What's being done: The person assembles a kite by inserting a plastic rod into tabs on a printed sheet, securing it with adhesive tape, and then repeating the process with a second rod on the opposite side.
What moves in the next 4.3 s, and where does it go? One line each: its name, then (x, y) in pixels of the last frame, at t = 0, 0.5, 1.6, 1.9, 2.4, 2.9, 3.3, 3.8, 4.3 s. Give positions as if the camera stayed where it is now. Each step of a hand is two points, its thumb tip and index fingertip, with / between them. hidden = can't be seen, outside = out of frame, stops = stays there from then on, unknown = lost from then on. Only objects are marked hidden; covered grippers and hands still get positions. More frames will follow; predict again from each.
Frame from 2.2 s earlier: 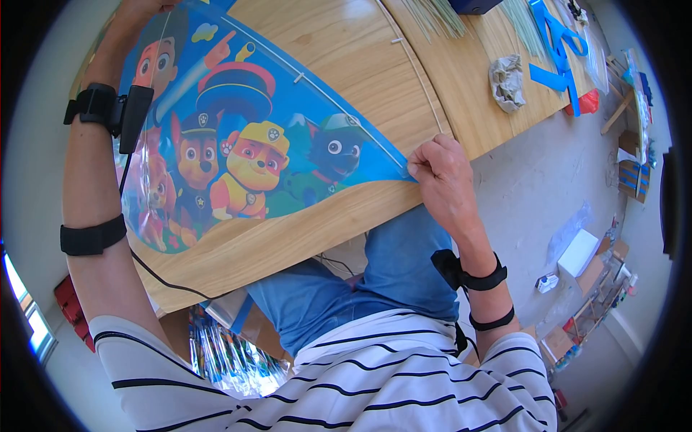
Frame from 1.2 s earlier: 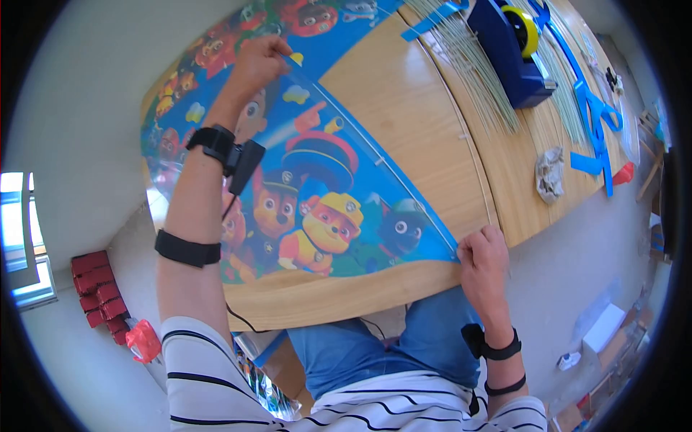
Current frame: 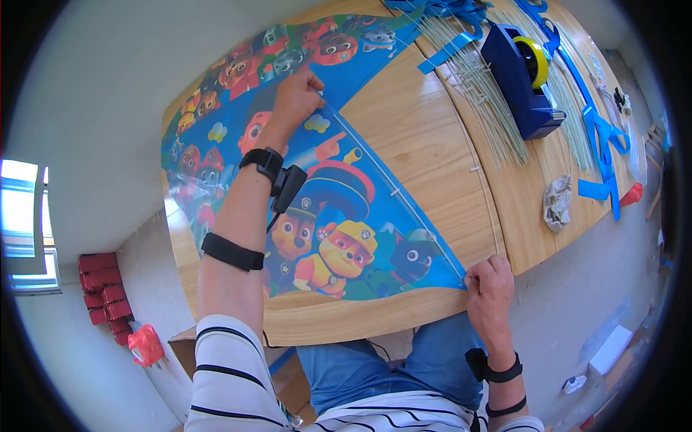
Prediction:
blue cartoon-printed kite sheet: (283, 162) (285, 163) (287, 163) (287, 165) (290, 166) (291, 164) (292, 180) (309, 195) (293, 189)
left hand: (322, 103)/(319, 89) (321, 105)/(319, 90) (319, 106)/(317, 92) (319, 107)/(318, 92) (321, 105)/(317, 93) (320, 107)/(310, 100) (320, 116)/(317, 107) (323, 123)/(320, 109) (322, 125)/(320, 111)

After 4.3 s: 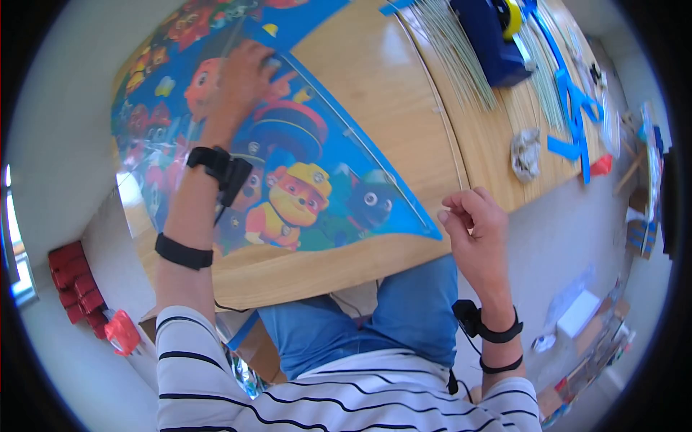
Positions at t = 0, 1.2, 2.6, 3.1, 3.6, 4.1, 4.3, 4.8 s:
blue cartoon-printed kite sheet: (240, 135) (207, 129) (206, 144) (211, 146) stops
thin white plastic rod with clip: (347, 132) (330, 104) (347, 131) (349, 135) stops
piece of clear tape: hidden hidden hidden hidden hidden hidden (524, 57) (522, 98)
left hand: (272, 66)/(271, 52) (263, 68)/(270, 55) (317, 141)/(324, 115) (318, 141)/(326, 115) (347, 218)/(360, 192) (347, 298)/(349, 279) (344, 300)/(343, 283) (352, 303)/(352, 285)
right hand: (445, 214)/(448, 207) (298, 65)/(303, 61) (374, 140)/(376, 136) (426, 214)/(428, 211) (482, 188)/(482, 184) (528, 48)/(528, 48) (524, 49)/(524, 52) (530, 93)/(525, 94)

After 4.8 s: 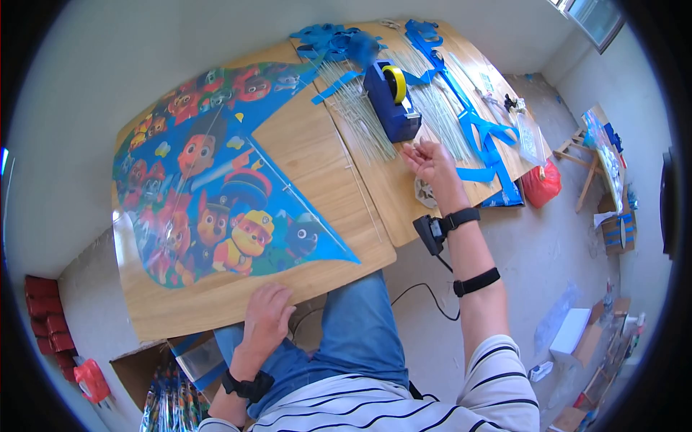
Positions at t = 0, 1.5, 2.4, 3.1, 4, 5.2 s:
piece of clear tape: (415, 143) (294, 188) (293, 186) hidden hidden hidden
piece of clear tape: hidden hidden hidden hidden (417, 136) (367, 146)
left hand: (291, 311)/(289, 293) (300, 235)/(289, 217) (303, 233)/(290, 209) (303, 236)/(292, 201) stops
right hand: (420, 136)/(418, 139) (297, 183)/(300, 184) (298, 181)/(305, 178) (400, 113)/(407, 114) (420, 130)/(419, 136) (365, 151)/(365, 154)

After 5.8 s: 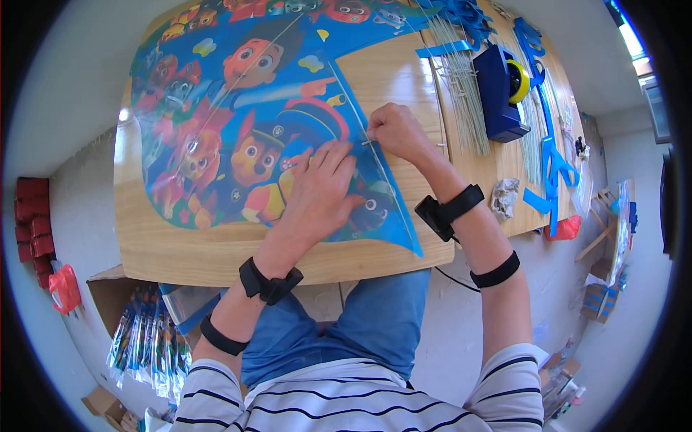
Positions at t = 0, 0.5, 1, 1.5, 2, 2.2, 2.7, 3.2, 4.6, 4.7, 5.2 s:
blue cartoon-printed kite sheet: (244, 106) (246, 107) (247, 106) (245, 107) (241, 106) (242, 108) (244, 108) (244, 109) (252, 100) (253, 98) (259, 91)
left hand: (358, 201)/(352, 163) (366, 196)/(361, 159) (367, 199)/(361, 157) (368, 200)/(360, 157) (376, 250)/(388, 206) (375, 254)/(388, 208) (378, 252)/(389, 208) (375, 252)/(389, 209) (342, 99)/(342, 71) (350, 98)/(348, 79) (363, 112)/(354, 98)
right hand: (372, 131)/(374, 131) (372, 130)/(375, 131) (377, 127)/(391, 129) (377, 127)/(379, 127) (354, 112)/(363, 109) (354, 93)/(358, 92) (331, 53)/(338, 50) (337, 83)/(351, 79) (364, 254)/(388, 201) unknown

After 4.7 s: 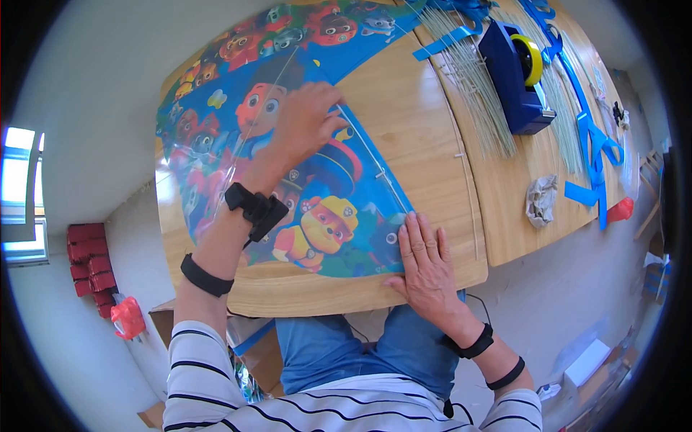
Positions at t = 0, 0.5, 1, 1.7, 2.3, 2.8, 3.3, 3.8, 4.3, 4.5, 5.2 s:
blue cartoon-printed kite sheet: (255, 151) (260, 143) (273, 129) (275, 131) (275, 171) (255, 190) (251, 181) (237, 212) (260, 211) (270, 201) (220, 193)
thin white plastic rod with clip: (381, 174) (382, 172) (381, 173) (382, 173) (384, 187) (384, 187) (384, 187) (384, 187) (286, 82) (261, 104) (193, 178)
left hand: (348, 129)/(341, 109) (367, 138)/(354, 127) (327, 91)/(318, 85) (320, 80)/(311, 80) (325, 120)/(321, 91) (326, 263)/(317, 224) (338, 268)/(323, 228) (366, 306)/(327, 250) (324, 333)/(287, 282) (403, 320)/(382, 258) (271, 286)/(260, 237)

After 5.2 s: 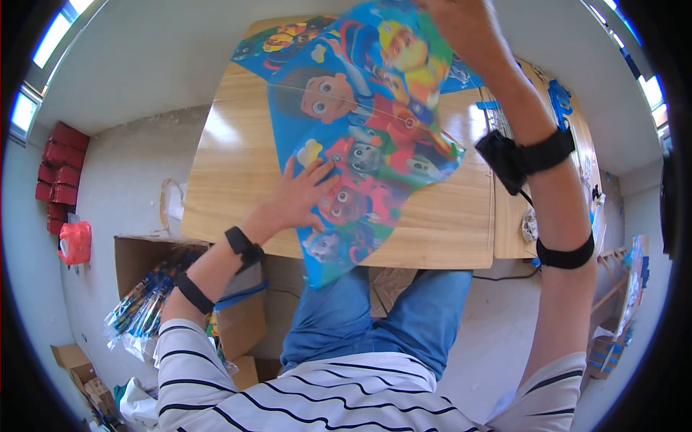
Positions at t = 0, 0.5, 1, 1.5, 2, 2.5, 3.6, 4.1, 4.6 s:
blue cartoon-printed kite sheet: (362, 119) (388, 118) (394, 157) (372, 152) (359, 136) (349, 131) (367, 142) (367, 142) (377, 144)
thin white plastic rod with clip: (332, 97) (275, 114) (271, 159) (263, 134) stops
thin white plastic rod with clip: (492, 184) (492, 184) (492, 184) (492, 184) (494, 186) (495, 180) (427, 220) (429, 224) (428, 227)
left hand: (325, 228)/(340, 178) (458, 227)/(457, 183) (489, 243)/(488, 202) (329, 200)/(315, 158) (324, 192)/(313, 147) (337, 213)/(328, 168) (414, 218)/(416, 213) (415, 225)/(416, 223) (415, 226)/(417, 225)
right hand: outside (319, 131)/(313, 121) (321, 92)/(314, 50) (416, 200)/(426, 174) (481, 205)/(488, 203) (496, 207)/(495, 205) (451, 229)/(451, 225) (455, 234)/(453, 230) (490, 231)/(490, 228)

